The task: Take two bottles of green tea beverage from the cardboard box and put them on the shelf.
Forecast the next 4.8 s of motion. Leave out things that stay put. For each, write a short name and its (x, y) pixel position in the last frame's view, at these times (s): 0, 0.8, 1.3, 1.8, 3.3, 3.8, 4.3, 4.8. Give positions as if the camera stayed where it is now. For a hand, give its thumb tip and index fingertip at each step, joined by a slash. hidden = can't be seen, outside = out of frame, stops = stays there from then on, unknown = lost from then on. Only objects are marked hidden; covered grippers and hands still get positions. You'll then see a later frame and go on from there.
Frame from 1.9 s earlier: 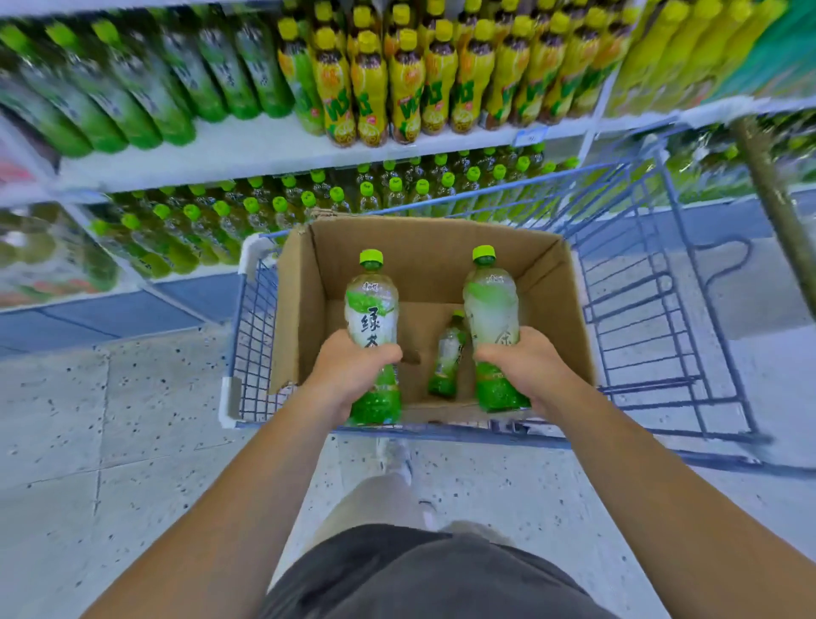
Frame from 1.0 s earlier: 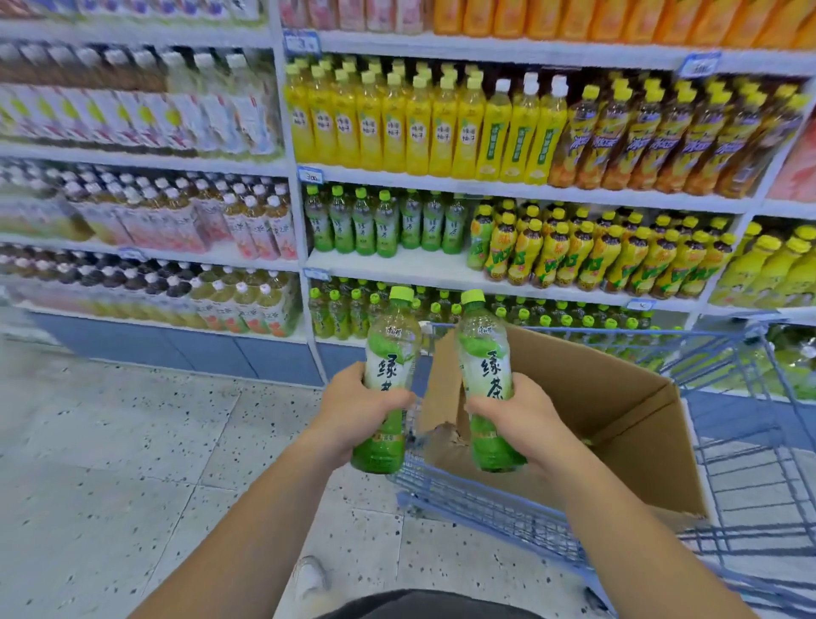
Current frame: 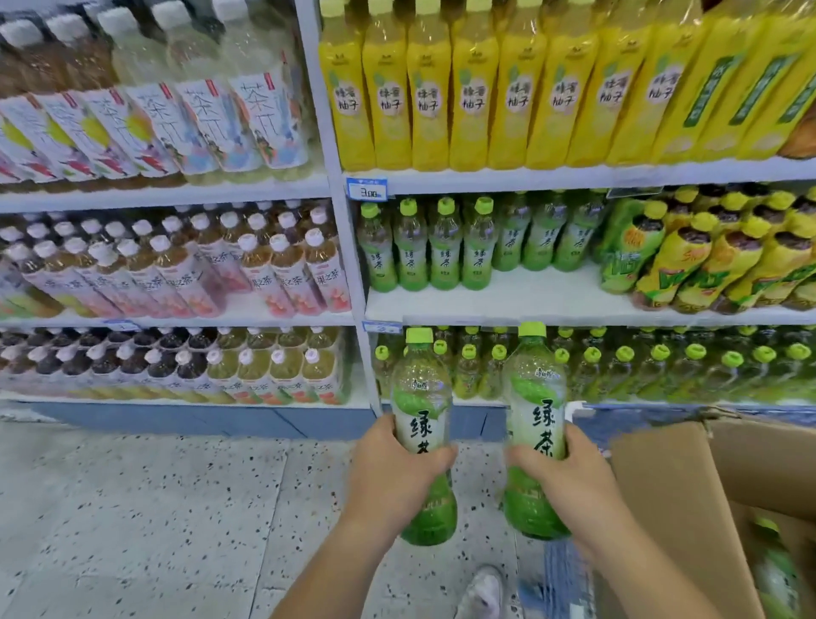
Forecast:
green tea bottle: (423, 437) (514, 264) (521, 256) (520, 261) (514, 241) stops
green tea bottle: (534, 430) (568, 274) (573, 256) (571, 260) (556, 241) (556, 241) (553, 251) (553, 251)
left hand: (457, 440)/(433, 429) (531, 279)/(515, 271) (536, 279)/(524, 262) (528, 296)/(513, 275) (521, 275)/(502, 296) (519, 278)/(499, 293) (509, 284)/(490, 283) (500, 307)/(493, 308)
right hand: (506, 442)/(522, 425) (544, 298)/(559, 287) (545, 285)/(561, 270) (547, 298)/(565, 280) (540, 284)/(548, 272) (538, 283)/(550, 270) (541, 288)/(559, 281) (557, 336)/(574, 338)

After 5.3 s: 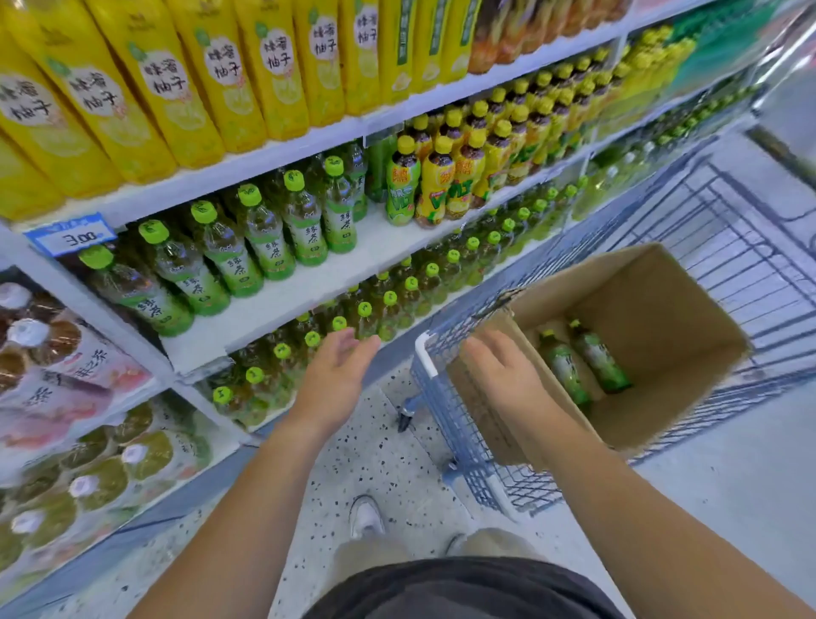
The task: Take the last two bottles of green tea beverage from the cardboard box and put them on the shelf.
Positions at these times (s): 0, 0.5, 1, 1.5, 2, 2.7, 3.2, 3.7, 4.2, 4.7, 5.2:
green tea bottle: (565, 370) (565, 370) (565, 370) (565, 370) (565, 370) (560, 369) (554, 376) (549, 363) (581, 358) (615, 351) (749, 440)
green tea bottle: (598, 357) (598, 357) (598, 357) (598, 357) (598, 357) (594, 354) (586, 359) (582, 357) (618, 343) (696, 329) (790, 380)
left hand: (372, 333)/(356, 324) (596, 364)/(548, 343) (728, 392)/(666, 374) (667, 342)/(619, 342) (607, 347)/(572, 351) (574, 364)/(546, 364) (568, 371)/(557, 379) (562, 357)/(549, 362) (604, 354)/(587, 358) (644, 344)/(615, 346) (788, 423)/(743, 419)
right hand: (469, 336)/(480, 326) (671, 380)/(658, 366) outside/(784, 379) (743, 332)/(728, 328) (647, 326)/(644, 330) (594, 362)/(600, 358) (577, 363)/(587, 354) (572, 363)/(573, 359) (609, 352)/(608, 351) (696, 347)/(684, 338) (798, 411)/(786, 375)

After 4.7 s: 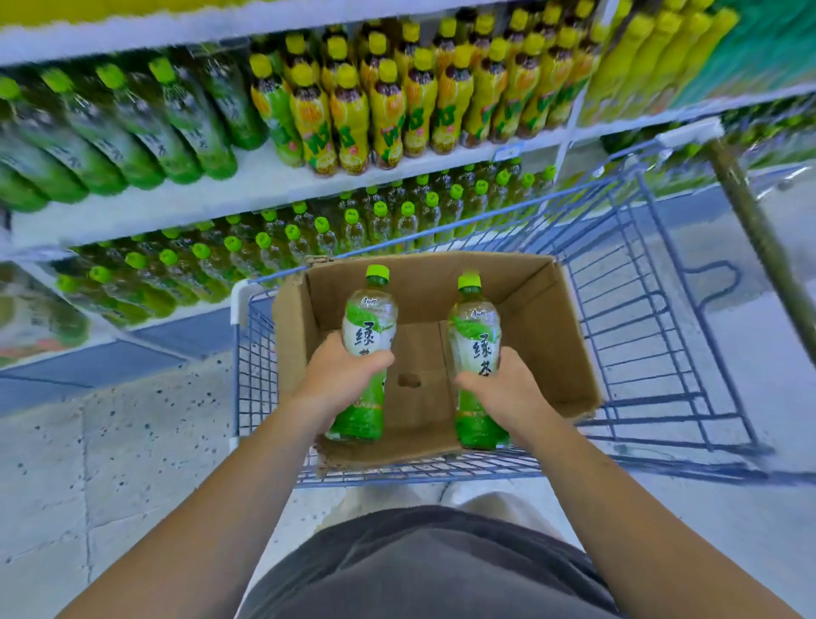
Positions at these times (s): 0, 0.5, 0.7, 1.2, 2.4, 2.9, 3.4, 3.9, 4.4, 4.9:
green tea bottle: (366, 354) (275, 485) (167, 607) outside (42, 213) (133, 166) (132, 157) (135, 159) (137, 158) (129, 154)
green tea bottle: (476, 361) (423, 469) (358, 551) outside (141, 195) (217, 153) (230, 129) (249, 120) (246, 117) (145, 134)
left hand: (392, 356)/(376, 349) (314, 479)/(290, 457) (212, 604)/(184, 569) outside (73, 215)/(53, 202) (157, 178)/(139, 169) (160, 171)/(140, 159) (169, 184)/(140, 167) (175, 189)/(142, 167) (154, 194)/(141, 173)
right hand: (452, 380)/(468, 368) (394, 478)/(424, 435) (328, 545)/(363, 494) outside/(23, 472) (151, 211)/(167, 204) (225, 171)/(236, 166) (234, 156)/(244, 141) (252, 175)/(268, 160) (252, 173)/(268, 160) (107, 180)/(119, 154)

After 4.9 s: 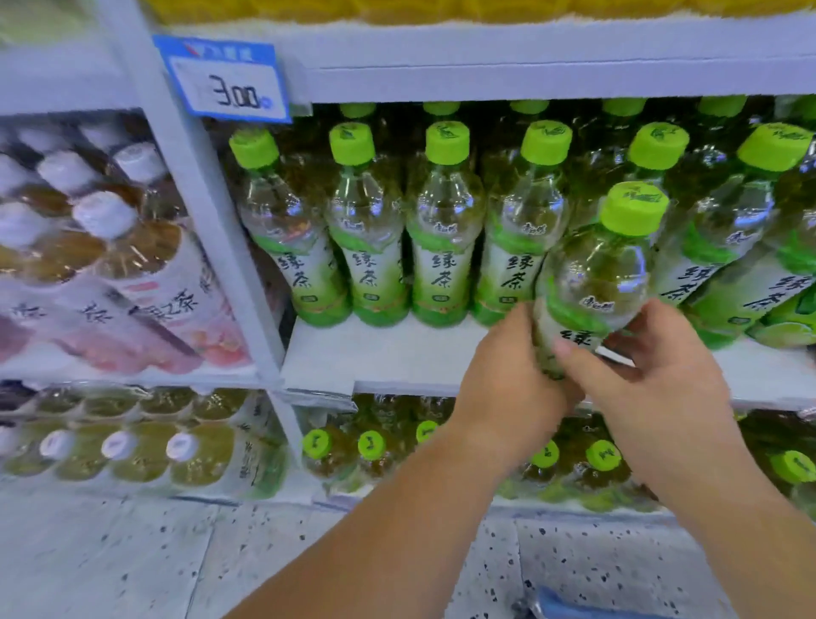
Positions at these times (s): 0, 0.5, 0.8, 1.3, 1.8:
green tea bottle: (589, 291) (360, 290) (305, 275) (310, 269) (301, 282)
left hand: (581, 369)/(572, 325) (372, 372)/(353, 327) (322, 346)/(297, 312) (313, 342)/(296, 321) (294, 351)/(284, 318)
right hand: (554, 342)/(584, 292) (331, 351)/(347, 307) (285, 331)/(297, 284) (301, 335)/(308, 304) (303, 339)/(315, 309)

